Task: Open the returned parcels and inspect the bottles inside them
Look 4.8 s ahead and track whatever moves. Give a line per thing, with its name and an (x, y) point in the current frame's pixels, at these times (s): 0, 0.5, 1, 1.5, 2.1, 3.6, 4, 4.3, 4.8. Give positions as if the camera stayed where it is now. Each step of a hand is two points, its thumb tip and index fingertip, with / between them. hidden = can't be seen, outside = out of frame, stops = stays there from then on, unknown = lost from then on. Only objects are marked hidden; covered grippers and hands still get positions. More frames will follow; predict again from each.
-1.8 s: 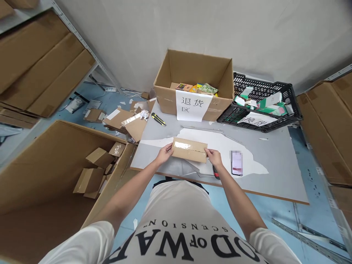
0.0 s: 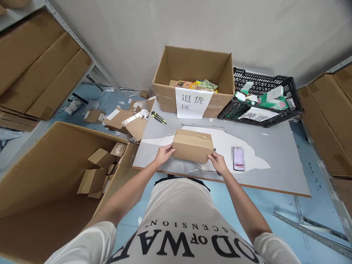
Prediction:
red and black utility knife: (216, 157) (216, 157) (216, 157) (216, 157) (216, 157) (221, 156) (220, 158) (222, 155) (188, 135)
left hand: (176, 150)/(176, 144) (178, 150)/(177, 145) (176, 151)/(175, 146) (177, 160)/(177, 153) (176, 149)/(176, 145) (179, 144)/(177, 138) (180, 147)/(180, 142) (184, 158)/(185, 150) (184, 160)/(188, 151)

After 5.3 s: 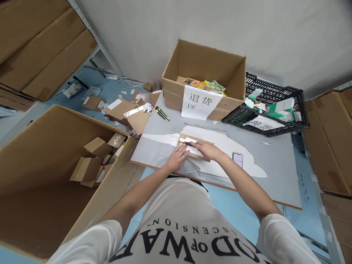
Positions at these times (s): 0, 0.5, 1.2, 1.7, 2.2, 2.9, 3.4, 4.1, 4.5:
red and black utility knife: (191, 144) (189, 143) (192, 143) (208, 148) (226, 155) (222, 163) (219, 164) (218, 170) (218, 176)
right hand: (199, 150)/(189, 143) (194, 147)/(186, 143) (202, 148)/(190, 143) (218, 152)/(204, 148) (240, 160)/(222, 153) (225, 167)/(225, 159) (222, 168)/(222, 160) (222, 175)/(220, 165) (222, 181)/(219, 171)

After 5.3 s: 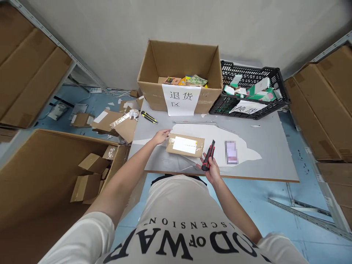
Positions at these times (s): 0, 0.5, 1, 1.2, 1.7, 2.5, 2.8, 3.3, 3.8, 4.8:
red and black utility knife: (208, 156) (207, 155) (207, 129) (201, 124) (198, 125) (206, 161) (204, 162) (211, 147) (206, 132) (212, 154)
left hand: (170, 133)/(171, 131) (173, 135)/(174, 136) (176, 151)/(177, 150) (179, 156)/(179, 154) (180, 156)/(179, 154) (181, 127)/(181, 122) (184, 126)/(186, 124) (172, 131)/(173, 129) (170, 150)/(169, 147) (185, 157)/(183, 134)
right hand: (210, 156)/(209, 155) (208, 154)/(208, 154) (206, 129)/(207, 129) (200, 124)/(200, 123) (197, 125)/(199, 124) (207, 162)/(206, 161) (206, 162)/(205, 161) (212, 147)/(212, 147) (204, 132)/(206, 132) (213, 156)/(212, 154)

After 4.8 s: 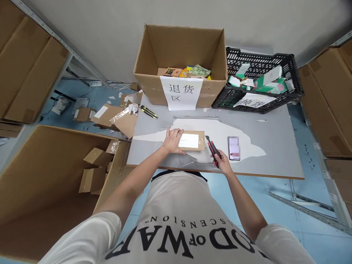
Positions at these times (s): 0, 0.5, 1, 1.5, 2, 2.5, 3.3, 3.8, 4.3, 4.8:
red and black utility knife: (213, 151) (214, 150) (215, 156) (217, 163) (217, 152) (212, 149) (199, 165) stops
left hand: (185, 154)/(184, 130) (185, 153)/(184, 131) (185, 152)/(184, 130) (185, 153)/(185, 131) (184, 156)/(186, 143) (183, 162)/(185, 146) (184, 166)/(185, 147) (184, 167)/(185, 147) (181, 164)/(185, 148) (169, 150)/(171, 131)
right hand: (215, 154)/(214, 150) (216, 153)/(214, 149) (219, 161)/(215, 158) (220, 164)/(217, 159) (215, 157)/(219, 149) (208, 155)/(213, 148) (191, 141)/(189, 132) (193, 127)/(194, 128) (193, 123)/(197, 121) (190, 149)/(190, 138)

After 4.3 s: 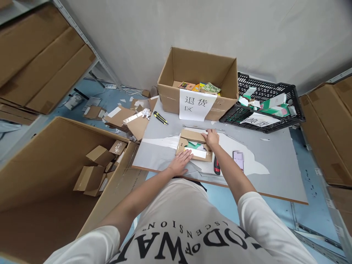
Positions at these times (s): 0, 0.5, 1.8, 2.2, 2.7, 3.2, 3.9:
left hand: (187, 171)/(193, 155) (178, 156)/(182, 138) (179, 150)/(183, 139) (191, 152)/(190, 151) (187, 155)/(185, 140) (185, 164)/(179, 139) (187, 153)/(185, 143)
right hand: (203, 133)/(206, 131) (198, 157)/(199, 147) (206, 166)/(200, 160) (202, 153)/(200, 148) (205, 157)/(213, 143) (203, 164)/(216, 147) (203, 148)/(198, 145)

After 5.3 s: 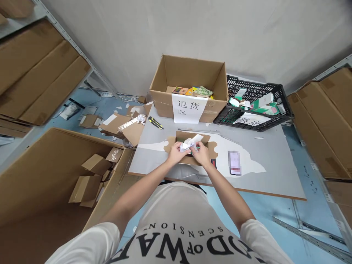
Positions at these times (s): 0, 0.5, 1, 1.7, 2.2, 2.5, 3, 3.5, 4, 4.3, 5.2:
small cardboard parcel: (191, 150) (189, 148) (189, 149) (191, 151) (191, 148) (186, 141) (185, 133) (185, 136) stops
crumpled white packing paper: (191, 143) (148, 126) (135, 119) hidden hidden hidden hidden hidden hidden hidden hidden
green and white product box: hidden (188, 149) (188, 149) (188, 150) (186, 144) (187, 137) (193, 151) (189, 159) (189, 158) (192, 160) (193, 159)
left hand: (191, 151)/(187, 147) (143, 129)/(141, 128) (143, 123)/(142, 119) (180, 169)/(180, 157) (179, 163)/(180, 153) (177, 156)/(178, 147) (178, 148)/(178, 139) (178, 152)/(179, 142) (183, 162)/(185, 150) (190, 168)/(192, 150) (189, 164)/(193, 158)
right hand: (192, 147)/(194, 146) (196, 151)/(199, 146) (201, 154)/(199, 149) (200, 153)/(197, 148) (194, 152)/(195, 140) (193, 145)/(193, 136) (200, 161)/(198, 149) (191, 167)/(187, 159) (188, 167)/(187, 157) (193, 167)/(190, 159) (196, 166)/(194, 166)

